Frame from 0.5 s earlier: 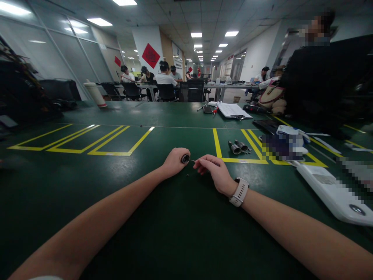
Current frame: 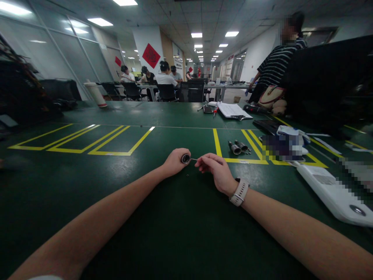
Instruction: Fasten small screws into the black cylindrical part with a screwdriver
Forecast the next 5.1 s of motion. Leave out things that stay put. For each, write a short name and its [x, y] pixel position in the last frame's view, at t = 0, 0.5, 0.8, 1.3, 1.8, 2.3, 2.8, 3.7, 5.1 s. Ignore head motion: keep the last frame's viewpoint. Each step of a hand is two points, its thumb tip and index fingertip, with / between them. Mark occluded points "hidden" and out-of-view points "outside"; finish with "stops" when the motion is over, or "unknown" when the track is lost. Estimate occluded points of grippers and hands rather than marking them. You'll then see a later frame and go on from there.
right hand: [202, 158]/[199, 162] [203, 157]/[200, 161] [204, 158]/[199, 162] [203, 157]/[199, 162] [206, 156]/[203, 161] [204, 158]/[200, 162] [208, 159]/[206, 165] [199, 159]/[198, 168] [200, 160]/[197, 170]

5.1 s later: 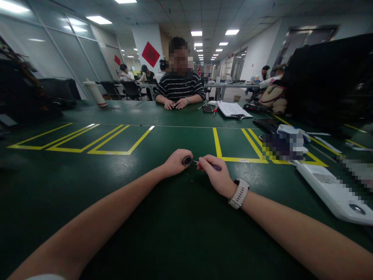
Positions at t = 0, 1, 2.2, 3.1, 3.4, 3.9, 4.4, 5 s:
black cylindrical part with silver rim: [187, 161] [187, 161] [186, 160] [186, 161] [186, 161] [187, 162] [187, 161] [181, 151]
purple-handled screwdriver: [209, 165] [208, 163] [207, 159] [207, 160] [208, 160] [209, 160] [210, 162] [212, 158]
left hand: [191, 163]/[190, 163] [190, 162]/[189, 163] [190, 162]/[189, 162] [191, 162]/[190, 163] [190, 163]/[190, 163] [190, 163]/[190, 164] [190, 163]/[190, 164] [187, 155]/[184, 153]
right hand: [200, 159]/[197, 169] [200, 158]/[198, 167] [204, 153]/[201, 161] [203, 154]/[201, 162] [205, 153]/[204, 162] [205, 154]/[204, 163] [205, 156]/[206, 165] [204, 155]/[204, 160]

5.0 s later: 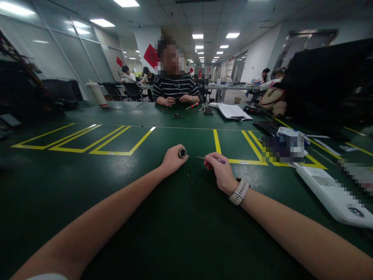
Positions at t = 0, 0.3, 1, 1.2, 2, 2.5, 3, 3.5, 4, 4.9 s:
black cylindrical part with silver rim: [182, 152] [179, 148] [180, 149] [179, 149] [192, 187] [199, 200] [210, 217] [212, 221] [211, 222] [207, 206]
purple-handled screwdriver: [212, 159] [195, 173] [233, 275] [233, 253] [257, 226] [260, 264] outside outside outside [264, 259]
small screw: [192, 183] [192, 183] [192, 183] [192, 183] [192, 183] [192, 183] [192, 183] [192, 183] [192, 183] [223, 246]
small screw: [194, 182] [194, 182] [194, 182] [194, 182] [194, 182] [222, 230] hidden hidden hidden hidden
left hand: [188, 156]/[185, 154] [183, 151]/[181, 147] [184, 151]/[183, 144] [186, 153]/[184, 144] [195, 195]/[196, 176] [204, 207]/[203, 187] [216, 230]/[220, 205] [215, 225]/[221, 214] [215, 220]/[221, 214] [213, 219]/[209, 196]
right hand: [205, 157]/[205, 161] [189, 175]/[184, 168] outside/[207, 275] [234, 266]/[209, 251] [247, 223]/[244, 237] [246, 262]/[240, 270] outside/[231, 277] outside outside [247, 255]/[250, 279]

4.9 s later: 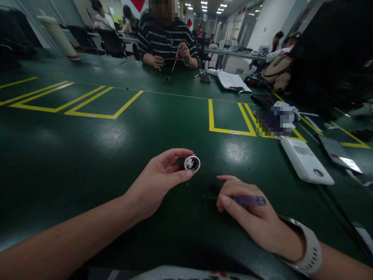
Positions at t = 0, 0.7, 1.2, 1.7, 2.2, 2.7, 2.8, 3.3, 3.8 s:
black cylindrical part with silver rim: [191, 163] [196, 174] [198, 179] [195, 180] [193, 178] [184, 155] [185, 155] [188, 159] [195, 171]
purple-handled screwdriver: [236, 201] [240, 228] [232, 229] [230, 232] [235, 227] [221, 193] [218, 193] [235, 203] [248, 225]
small screw: [187, 184] [187, 184] [187, 184] [187, 184] [187, 184] [187, 184] [186, 185] [203, 204] hidden
left hand: [196, 173]/[194, 155] [200, 182]/[204, 165] [202, 184]/[207, 172] [200, 182]/[206, 173] [199, 178]/[202, 168] [190, 162]/[186, 146] [191, 162]/[187, 146] [192, 163]/[190, 150] [198, 177]/[199, 163]
right hand: [222, 198]/[222, 214] [225, 218]/[213, 214] [218, 217]/[209, 216] [217, 219]/[205, 217] [222, 218]/[208, 215] [209, 194]/[201, 198] [208, 195]/[200, 198] [219, 201]/[221, 219] [229, 218]/[217, 216]

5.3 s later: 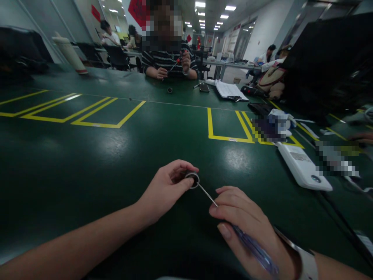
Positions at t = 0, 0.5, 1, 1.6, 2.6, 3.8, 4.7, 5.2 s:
black cylindrical part with silver rim: [191, 180] [180, 141] [177, 138] [178, 141] [179, 143] stops
purple-handled screwdriver: [238, 230] [224, 181] [201, 142] [197, 151] [201, 147] stops
left hand: [196, 181]/[198, 172] [188, 150]/[188, 137] [187, 142]/[183, 141] [186, 142]/[180, 144] [184, 143]/[181, 145] [183, 144]/[181, 145] stops
right hand: [221, 227]/[209, 217] [211, 184]/[208, 186] [194, 138]/[188, 142] [189, 151]/[183, 149] [194, 145]/[187, 149] [195, 143]/[189, 147] [194, 144]/[188, 148] [198, 140]/[191, 145]

